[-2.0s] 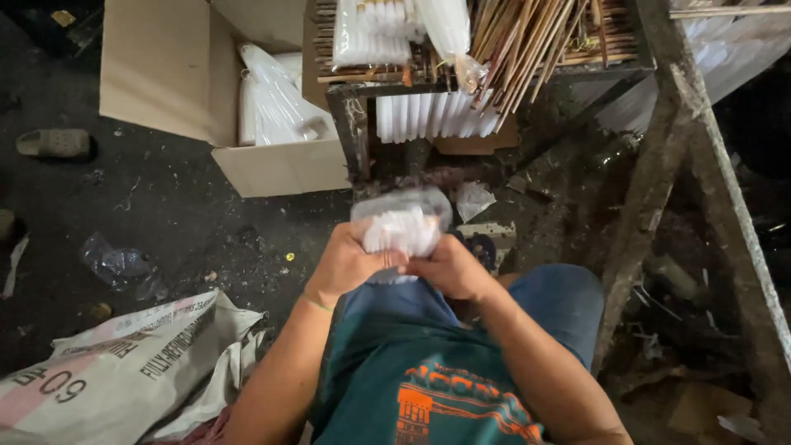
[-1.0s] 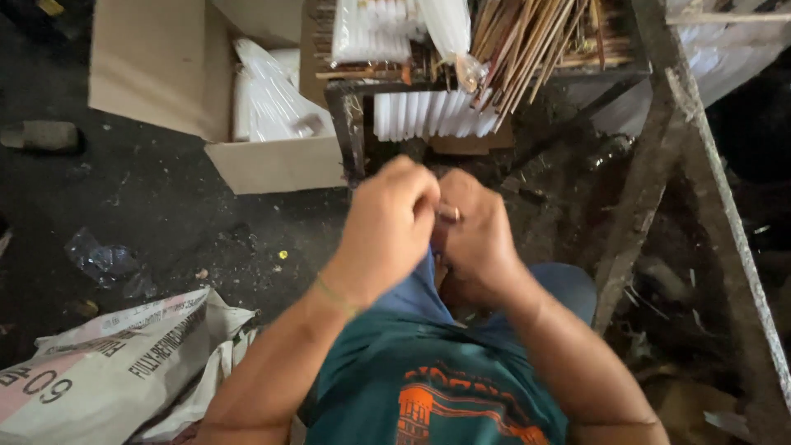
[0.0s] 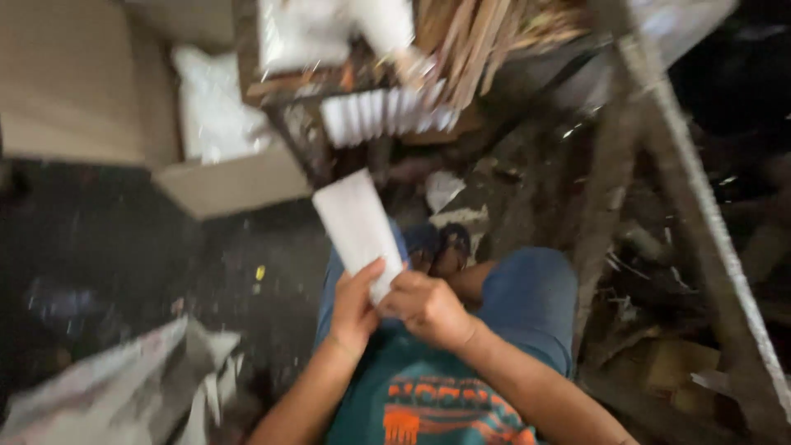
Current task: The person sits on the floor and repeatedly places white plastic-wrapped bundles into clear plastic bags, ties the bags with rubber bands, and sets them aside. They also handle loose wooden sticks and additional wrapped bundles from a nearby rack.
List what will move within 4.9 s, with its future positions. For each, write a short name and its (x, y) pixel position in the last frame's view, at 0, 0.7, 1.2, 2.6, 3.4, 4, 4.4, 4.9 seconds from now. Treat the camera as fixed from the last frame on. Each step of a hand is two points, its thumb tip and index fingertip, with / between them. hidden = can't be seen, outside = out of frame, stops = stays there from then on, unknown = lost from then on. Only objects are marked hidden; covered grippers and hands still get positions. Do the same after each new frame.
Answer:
white candle bundle in clear plastic bag: (361, 231) (357, 241) (400, 261) (406, 253) (401, 258) (401, 263) (397, 264) (410, 295)
yellow rubber band: hidden hidden (532, 27) (427, 305) (463, 270) (405, 310) (394, 302) (383, 299)
left hand: (392, 274)/(381, 261) (362, 298)/(367, 323) (379, 303)/(381, 319) (397, 270)/(399, 285) (385, 277)/(389, 293) (392, 285)/(397, 291) (391, 295)/(388, 311) (385, 338)/(385, 349)
right hand: (389, 302)/(384, 309) (420, 260)/(434, 282) (532, 38)/(528, 18) (426, 305)/(425, 306) (474, 263)/(474, 267) (408, 300)/(409, 301) (409, 287)/(404, 281) (342, 277)/(333, 276)

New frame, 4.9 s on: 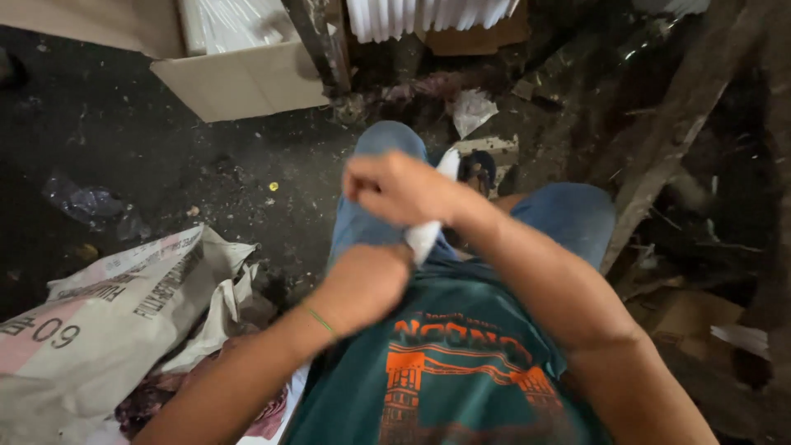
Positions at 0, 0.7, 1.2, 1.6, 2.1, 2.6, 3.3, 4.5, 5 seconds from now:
white candle bundle in clear plastic bag: (431, 222) (384, 196) (414, 201) (420, 197) (420, 194) (420, 200) (423, 200) (423, 201) (419, 195)
yellow rubber band: (402, 224) (386, 218) (387, 230) (384, 235) (380, 242) (377, 248) hidden hidden (399, 234)
left hand: (401, 264)/(400, 275) (381, 209)/(384, 216) (382, 208)/(382, 217) (388, 219)/(395, 229) (389, 224)/(393, 230) (384, 221)/(385, 229) (390, 225)/(397, 236) (394, 224)/(398, 234) (401, 235)/(400, 244)
right hand: (360, 196)/(350, 194) (397, 215)/(387, 211) (401, 237)/(405, 241) (383, 238)/(385, 235) (394, 234)/(393, 227) (388, 241)/(384, 239) (388, 242)/(388, 236) (397, 245)/(407, 246) (411, 231)/(406, 218)

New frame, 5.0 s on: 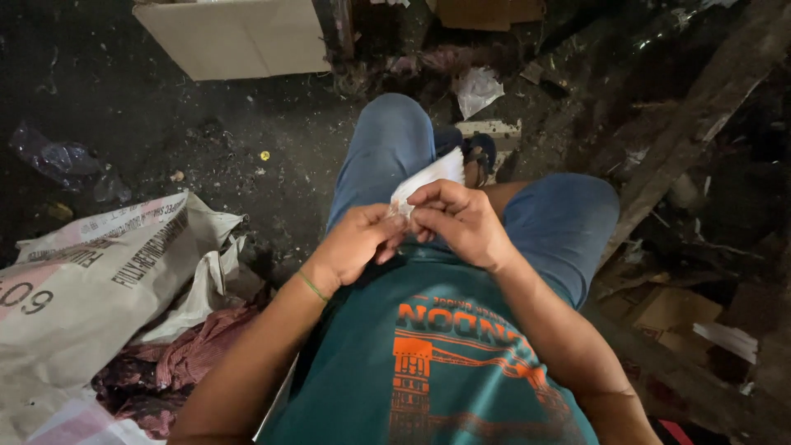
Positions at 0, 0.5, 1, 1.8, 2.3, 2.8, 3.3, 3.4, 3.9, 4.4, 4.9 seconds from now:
white candle bundle in clear plastic bag: (426, 178) (433, 180) (414, 194) (425, 190) (424, 222) (433, 207) (436, 203) (438, 203) (425, 215) (433, 225) (427, 222)
yellow rubber band: (403, 218) (403, 223) (389, 221) (397, 216) (393, 217) (389, 217) (384, 218) (385, 219) (387, 223) (357, 228) (380, 244)
left hand: (404, 218)/(402, 227) (404, 230)/(398, 237) (386, 222)/(380, 233) (398, 225)/(388, 239) (365, 232)/(363, 245) (369, 225)/(352, 239) (382, 231)/(365, 244) (387, 235)/(361, 248) (382, 240)/(371, 259) (386, 250)/(386, 250) (381, 230)/(378, 239)
right hand: (417, 215)/(412, 202) (407, 207)/(401, 199) (404, 224)/(390, 189) (402, 209)/(401, 207) (364, 209)/(374, 203) (354, 189)/(348, 175) (391, 218)/(378, 200) (388, 222)/(374, 207) (388, 215)/(380, 197) (374, 238)/(348, 231) (383, 198)/(385, 187)

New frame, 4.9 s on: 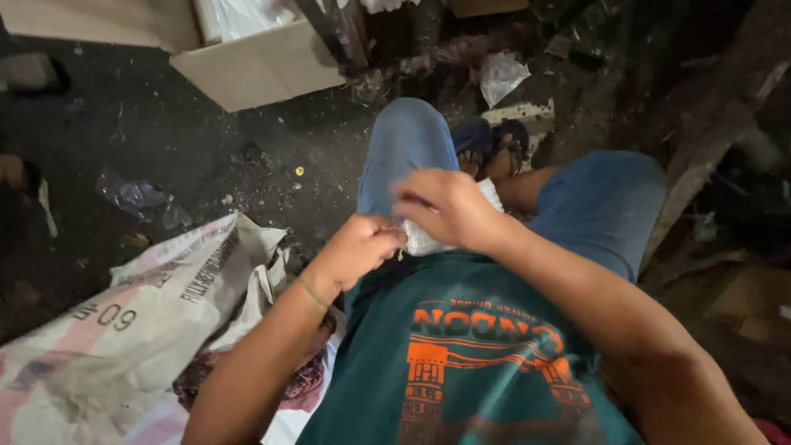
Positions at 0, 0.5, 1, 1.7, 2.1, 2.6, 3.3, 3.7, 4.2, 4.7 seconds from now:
white candle bundle in clear plastic bag: (445, 225) (428, 178) (407, 213) (408, 188) (423, 174) (429, 200) (424, 216) (429, 217) (428, 222) (427, 212)
yellow rubber band: (400, 251) (389, 203) (384, 213) (365, 166) (404, 161) (414, 167) (411, 197) (419, 196) (428, 193) (435, 164)
left hand: (402, 237)/(401, 245) (398, 211)/(392, 238) (377, 227)/(355, 242) (363, 184)/(327, 199) (406, 166)/(390, 185) (409, 180)/(392, 204) (416, 191)/(443, 159) (411, 189)/(440, 189) (423, 199)/(431, 188) (419, 171)/(422, 171)
right hand: (396, 207)/(397, 196) (410, 240)/(400, 253) (398, 184)/(399, 189) (406, 137)/(405, 113) (400, 201)/(395, 207) (436, 167)/(446, 179) (431, 167)/(437, 168) (438, 159)/(442, 165) (435, 156)/(439, 163) (454, 162)/(440, 144)

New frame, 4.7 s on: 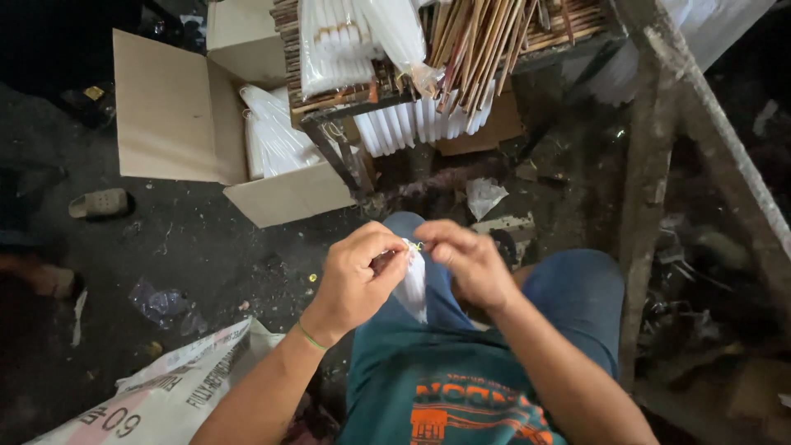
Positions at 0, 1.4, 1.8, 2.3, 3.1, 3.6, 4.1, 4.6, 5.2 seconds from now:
white candle bundle in clear plastic bag: (412, 282) (436, 285) (426, 270) (423, 294) (429, 268) (435, 274) (435, 286) (418, 278) (407, 266)
yellow rubber band: (415, 247) (435, 254) (421, 253) (417, 259) (429, 258) (432, 257) (420, 259) (418, 245) (390, 195)
left hand: (404, 252)/(406, 252) (428, 250)/(433, 253) (418, 257)/(422, 264) (410, 253)/(415, 254) (414, 260)/(426, 268) (428, 265)/(434, 263) (418, 265)/(423, 272) (397, 275)/(388, 248) (397, 307)/(397, 291)
right hand: (432, 249)/(423, 237) (446, 250)/(444, 267) (434, 255)/(428, 264) (423, 277)/(420, 277) (435, 262)/(434, 263) (444, 259)/(440, 277) (430, 261)/(422, 272) (400, 305)/(423, 244) (425, 247)/(429, 225)

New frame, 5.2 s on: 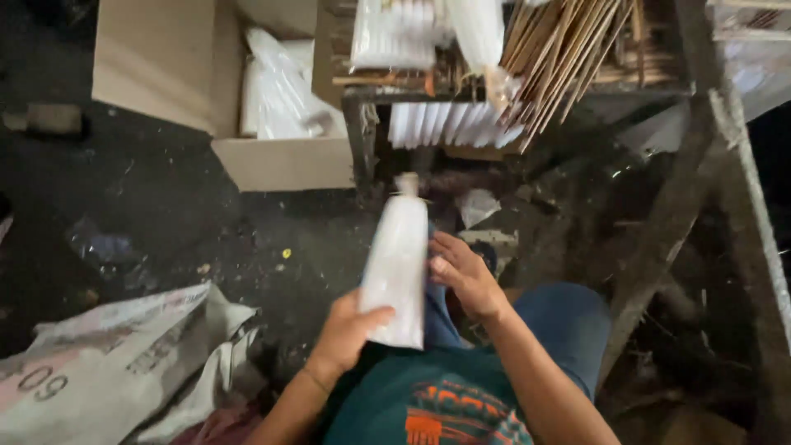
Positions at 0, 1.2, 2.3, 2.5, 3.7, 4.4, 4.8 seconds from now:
white candle bundle in clear plastic bag: (395, 266) (246, 97) stops
unwrapped bundle of white candles: hidden outside outside outside outside outside (544, 313)
left hand: (392, 314)/(392, 295) (406, 250)/(386, 229) (415, 228)/(389, 215) (414, 230)/(391, 215) (420, 228)/(396, 216) (501, 290)/(500, 268) (428, 278)/(503, 232)
right hand: (438, 260)/(438, 233) (753, 95)/(754, 95) (691, 44)/(685, 57) (696, 45)/(690, 64) (742, 40)/(736, 57) outside outside

